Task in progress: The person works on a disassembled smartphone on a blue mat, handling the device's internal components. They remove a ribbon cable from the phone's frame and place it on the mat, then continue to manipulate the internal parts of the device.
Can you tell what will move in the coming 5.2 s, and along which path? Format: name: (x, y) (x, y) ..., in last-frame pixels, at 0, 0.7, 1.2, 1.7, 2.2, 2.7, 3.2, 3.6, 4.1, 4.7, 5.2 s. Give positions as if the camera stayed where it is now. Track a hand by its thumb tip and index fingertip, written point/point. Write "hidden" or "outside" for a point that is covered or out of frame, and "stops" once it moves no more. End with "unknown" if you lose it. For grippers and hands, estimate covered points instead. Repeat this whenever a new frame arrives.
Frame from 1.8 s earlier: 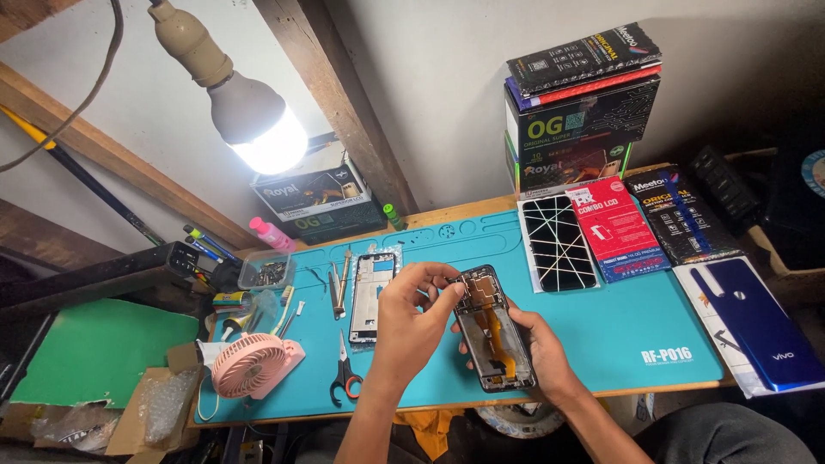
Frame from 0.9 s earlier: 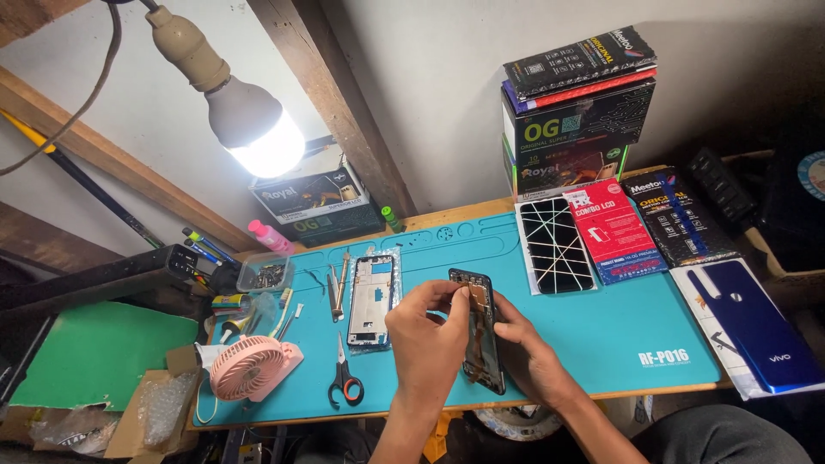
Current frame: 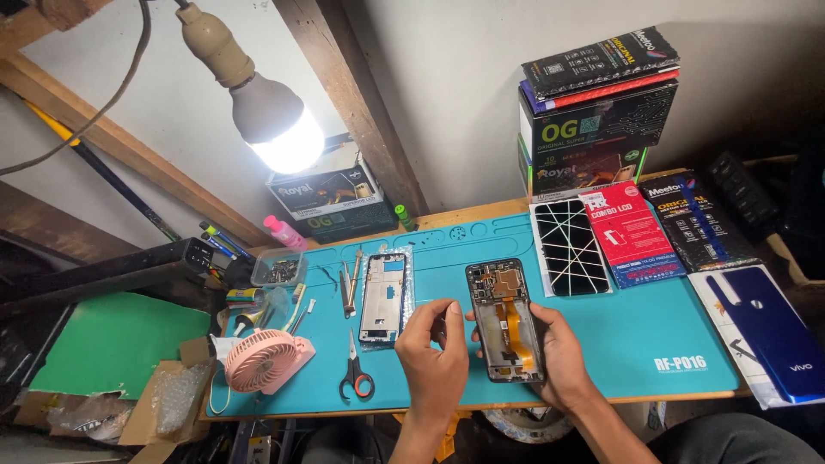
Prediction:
right hand: (532, 302)/(482, 295) (529, 302)/(478, 297) (528, 302)/(478, 298) (528, 303)/(480, 295) (527, 303)/(481, 293) (526, 305)/(483, 294) (526, 305)/(484, 294) (529, 307)/(497, 305) stops

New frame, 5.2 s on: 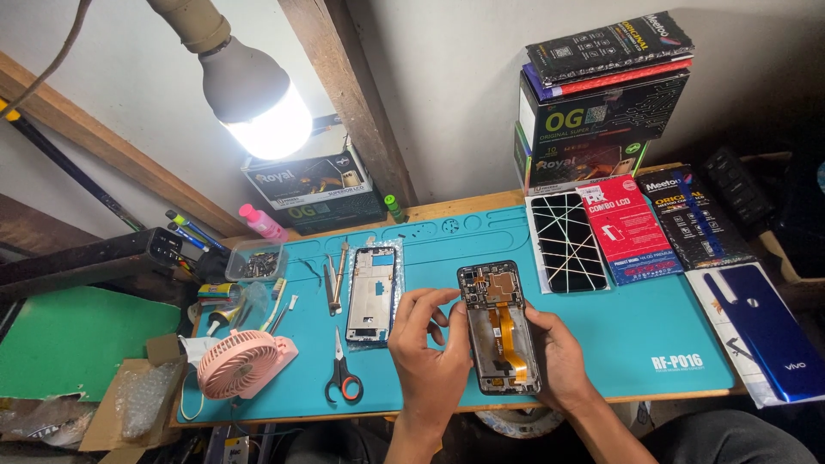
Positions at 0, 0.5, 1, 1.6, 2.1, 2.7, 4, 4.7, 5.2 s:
phone motherboard with orange ribbon cable: (494, 286) (494, 285) (495, 286) (496, 285) (498, 283) (501, 283) (510, 284) (501, 287) (493, 291)
left hand: (457, 308)/(461, 297) (454, 300)/(461, 296) (453, 300)/(458, 291) (457, 311)/(460, 300) (468, 328)/(475, 306) (465, 332)/(477, 305) (472, 336)/(486, 305) (471, 311)/(473, 307) (466, 305)/(469, 308)
right hand: (529, 307)/(495, 301) (529, 308)/(494, 299) (526, 310)/(486, 294) (531, 307)/(494, 298) (530, 306)/(497, 298) (531, 308)/(482, 295) (538, 297)/(483, 298) (530, 299)/(471, 301) (521, 302)/(486, 293)

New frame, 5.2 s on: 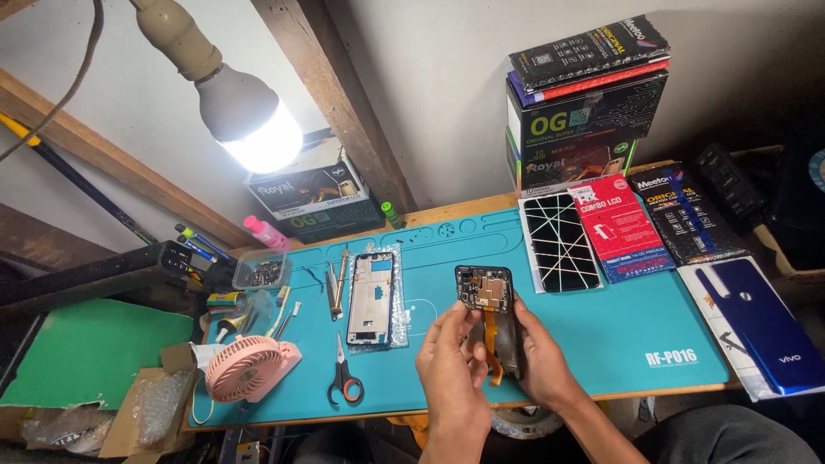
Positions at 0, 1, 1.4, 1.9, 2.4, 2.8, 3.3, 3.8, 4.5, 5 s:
left hand: (460, 306)/(464, 308) (465, 308)/(465, 308) (465, 307)/(468, 309) (462, 307)/(465, 310) (457, 301)/(456, 287) (463, 313)/(465, 307) (460, 308)/(458, 305) (460, 310)/(465, 305) (457, 295)/(458, 289) (457, 295)/(456, 288)

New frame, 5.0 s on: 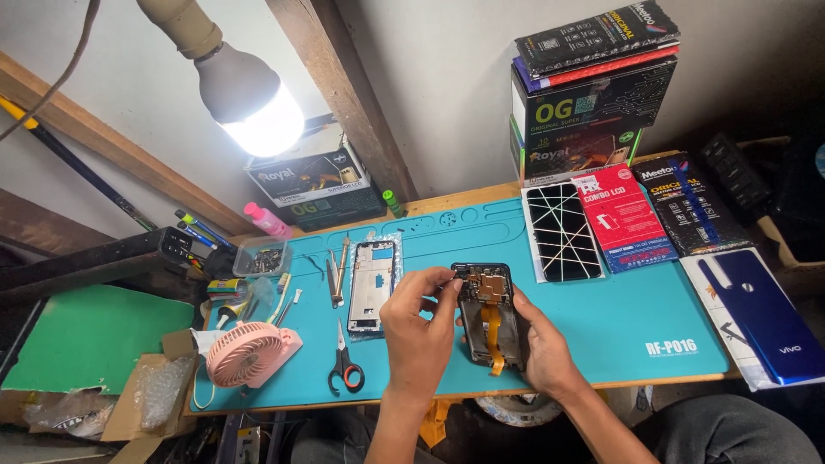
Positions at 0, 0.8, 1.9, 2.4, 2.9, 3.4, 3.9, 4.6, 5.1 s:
phone motherboard with orange ribbon cable: (485, 287) (484, 286) (483, 286) (492, 280) (487, 283) (483, 289) (490, 303) (418, 299) (420, 319)
left hand: (457, 284)/(456, 277) (454, 280)/(453, 281) (457, 280)/(455, 281) (461, 313)/(462, 295) (458, 309)/(462, 298) (460, 305)/(458, 299) (464, 313)/(457, 309) (405, 333)/(401, 328) (407, 366)/(402, 365)
right hand: (516, 295)/(487, 277) (512, 295)/(479, 277) (515, 292)/(475, 281) (519, 290)/(482, 282) (517, 295)/(486, 278) (515, 297)/(484, 280) (522, 291)/(495, 280) (530, 284)/(481, 273) (528, 286)/(483, 276)

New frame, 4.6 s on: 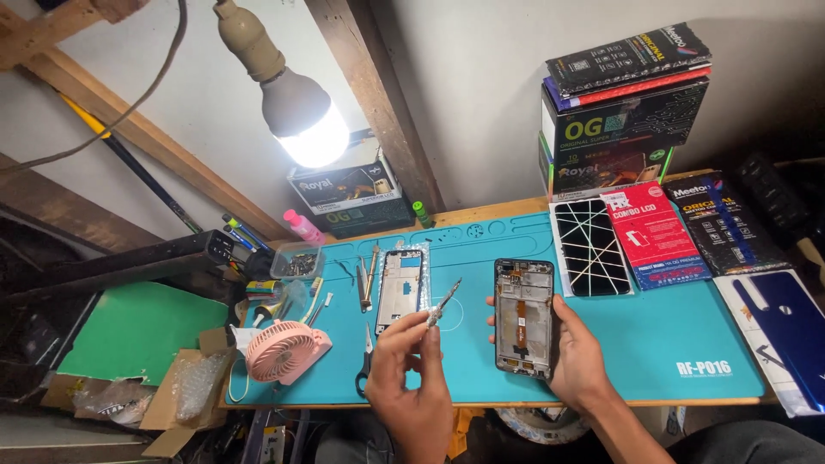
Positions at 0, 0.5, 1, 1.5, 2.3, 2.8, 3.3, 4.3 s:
opened smartphone chassis: (523, 318) (524, 319) (524, 314) (575, 301) (565, 309) (571, 309) (579, 313) (589, 322)
phone motherboard with orange ribbon cable: (445, 303) (444, 323) (395, 290) (473, 276) stops
left hand: (433, 333)/(429, 329) (432, 366)/(428, 365) (374, 315)/(371, 318) (458, 286)/(454, 289) (456, 304)/(450, 292) (456, 312)/(452, 309) (455, 311)/(456, 311) (455, 313)/(459, 311)
right hand: (555, 294)/(506, 282) (553, 295)/(508, 285) (554, 290)/(511, 278) (619, 282)/(569, 259) (607, 289)/(552, 270) (608, 282)/(546, 273) (621, 295)/(550, 286) (630, 296)/(549, 289)

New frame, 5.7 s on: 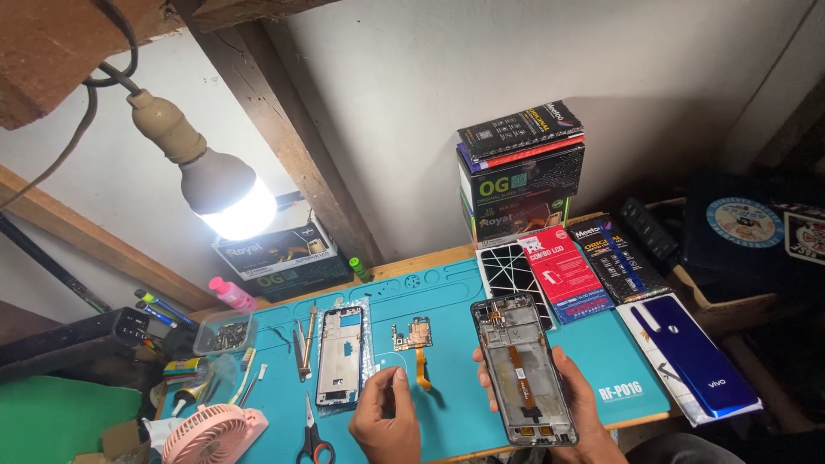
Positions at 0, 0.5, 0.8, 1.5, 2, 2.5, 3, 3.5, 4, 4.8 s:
opened smartphone chassis: (522, 371) (521, 370) (521, 371) (518, 374) (517, 375) (516, 374) (482, 355) (480, 360) (482, 365) (482, 431)
metal tweezers: (300, 351) (300, 351) (300, 351) (300, 351) (300, 351) (300, 351) (300, 351) (293, 328) (273, 303) (438, 366)
left hand: (399, 374)/(401, 371) (399, 374)/(402, 371) (400, 373)/(405, 373) (400, 374)/(402, 371) (400, 374)/(401, 369) (400, 373)/(401, 370) (330, 376)/(331, 370) (294, 326)/(289, 348) (273, 311)/(279, 311) (468, 372)/(472, 379)
right hand: (555, 341)/(488, 336) (555, 342)/(488, 337) (555, 343)/(488, 336) (548, 347)/(484, 339) (546, 346)/(484, 341) (547, 347)/(484, 339) (498, 334)/(468, 326) (477, 362)/(485, 329) (490, 367)/(485, 332) (505, 370)/(468, 371)

